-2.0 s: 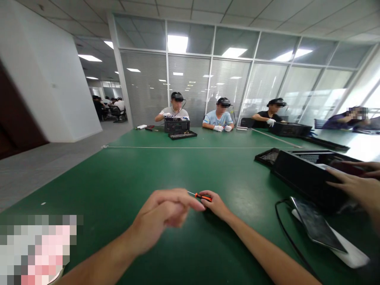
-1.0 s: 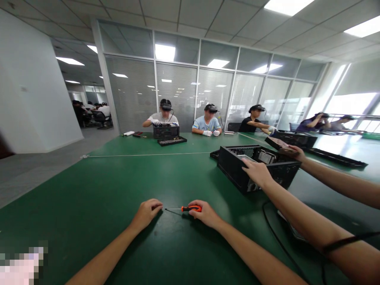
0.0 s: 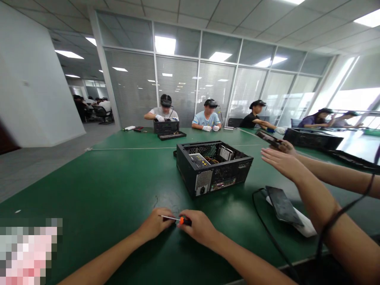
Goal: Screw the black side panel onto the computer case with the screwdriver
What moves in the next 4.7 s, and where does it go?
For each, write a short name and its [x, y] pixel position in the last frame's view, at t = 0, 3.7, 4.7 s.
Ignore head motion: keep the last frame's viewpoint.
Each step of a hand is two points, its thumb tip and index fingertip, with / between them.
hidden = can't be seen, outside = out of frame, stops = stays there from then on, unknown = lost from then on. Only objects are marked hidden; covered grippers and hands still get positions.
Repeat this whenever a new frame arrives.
orange and black screwdriver: [180, 220] [181, 182] [180, 177]
open black computer case: [214, 167] [116, 172] [113, 172]
left hand: [173, 221]/[176, 225] [99, 175]/[104, 166] [174, 179]/[176, 179]
right hand: [181, 227]/[180, 221] [178, 188]/[179, 190] [176, 178]/[176, 180]

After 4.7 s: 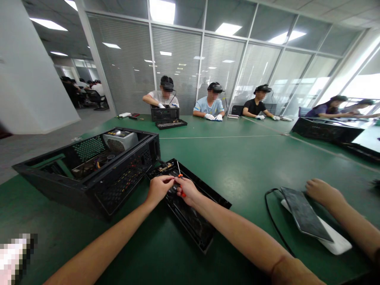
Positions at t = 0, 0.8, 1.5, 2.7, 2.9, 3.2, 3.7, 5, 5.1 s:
orange and black screwdriver: [180, 177] [189, 157] [192, 158] [193, 157] [190, 155] [188, 154] [188, 155] [185, 153] [183, 152]
left hand: [174, 181]/[175, 179] [172, 161]/[174, 158] [175, 159]/[176, 160] [176, 162]/[177, 161] [176, 163]/[176, 163] [175, 161]/[176, 159] stops
right hand: [175, 178]/[176, 180] [195, 163]/[191, 157] [195, 158]/[195, 158] [195, 162]/[194, 158] [193, 158]/[191, 156] [190, 156]/[189, 155] [189, 156]/[188, 156] [186, 154]/[185, 152] [184, 152]/[184, 151]

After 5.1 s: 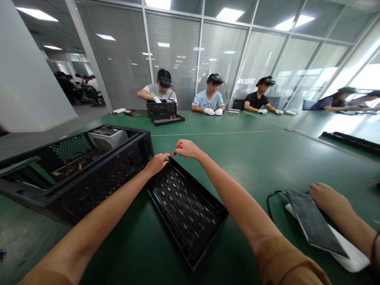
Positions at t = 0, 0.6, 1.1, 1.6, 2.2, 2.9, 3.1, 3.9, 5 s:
orange and black screwdriver: [176, 152] [171, 147] [168, 147] [168, 147] [168, 146] [188, 169] [209, 244] [195, 196] [176, 148]
open black computer case: [82, 172] [82, 172] [82, 172] [82, 172] [82, 172] [82, 172] [82, 172] [83, 160] [107, 126]
black perforated side panel: [186, 208] [185, 209] [184, 209] [184, 209] [184, 209] [180, 213] [167, 231] [168, 179] [161, 132]
left hand: [168, 162]/[171, 158] [168, 162]/[170, 159] [167, 161]/[170, 160] [167, 162]/[169, 159] [167, 161]/[169, 159] [167, 163]/[169, 164] [139, 208]/[142, 210] [76, 162]/[85, 161] [116, 120]/[120, 123]
right hand: [177, 152]/[177, 150] [166, 141]/[172, 142] [163, 140]/[171, 142] [164, 142]/[170, 142] [159, 139]/[170, 141] [180, 170]/[181, 171] [175, 260]/[183, 245] [172, 203]/[174, 197] [166, 146]/[166, 143]

